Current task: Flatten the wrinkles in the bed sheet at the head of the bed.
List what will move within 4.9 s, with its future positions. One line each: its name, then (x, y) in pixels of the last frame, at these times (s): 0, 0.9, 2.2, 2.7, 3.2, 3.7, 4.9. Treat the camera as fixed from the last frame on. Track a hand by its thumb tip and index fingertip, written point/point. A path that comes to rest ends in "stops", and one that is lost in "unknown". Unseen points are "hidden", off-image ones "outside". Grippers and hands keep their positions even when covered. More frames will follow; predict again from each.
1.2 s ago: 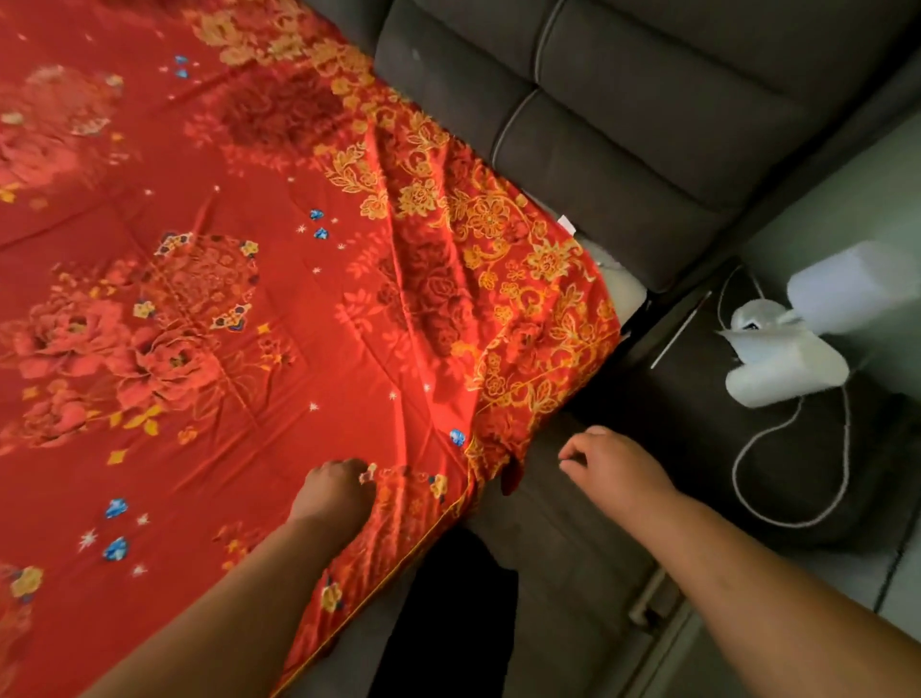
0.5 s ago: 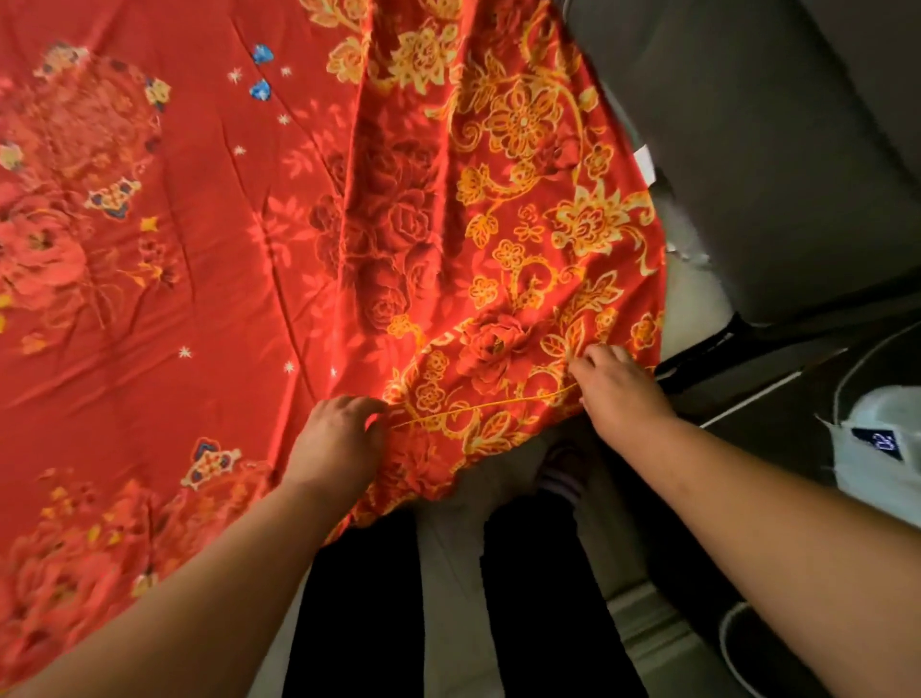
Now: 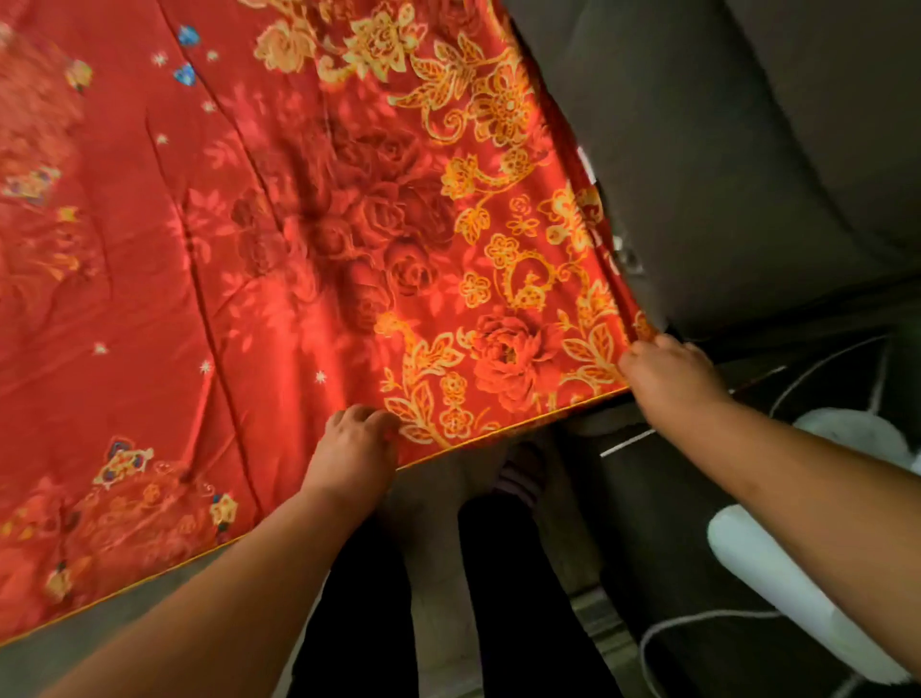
red floral bed sheet: (259, 230) (263, 227) (290, 176) (268, 204) (268, 208) (269, 208) (251, 220)
left hand: (393, 439)/(399, 421) (418, 386)/(421, 360) (553, 261)/(580, 221) (421, 260)/(418, 208) (399, 229)/(372, 170) (372, 181)/(345, 125) (344, 325)/(332, 272)
right hand: (635, 364)/(622, 362) (626, 339)/(643, 319) (596, 335)/(654, 305) (522, 256)/(579, 216) (482, 179)/(544, 121) (414, 96)/(436, 41) (486, 384)/(525, 299)

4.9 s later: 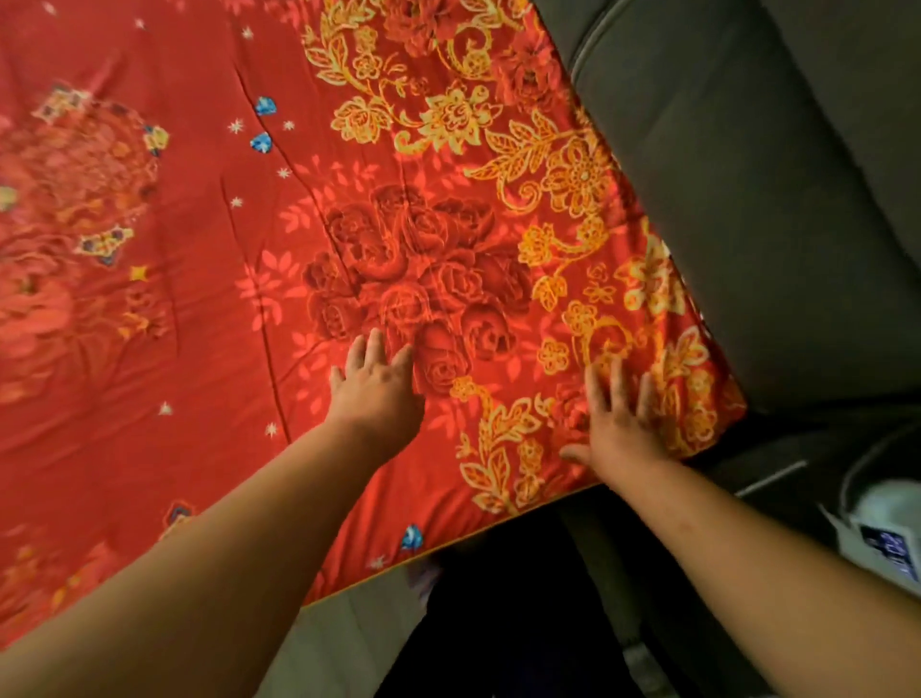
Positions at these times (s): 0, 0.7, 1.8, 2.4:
red floral bed sheet: (309, 273) (349, 317) (332, 327) (296, 334)
left hand: (422, 393)/(408, 338) (482, 479)/(471, 430) (454, 538)/(449, 504) (426, 540)/(426, 527)
right hand: (557, 450)/(594, 365) (710, 434)/(730, 451) (663, 471)/(660, 457) (599, 426)/(683, 404)

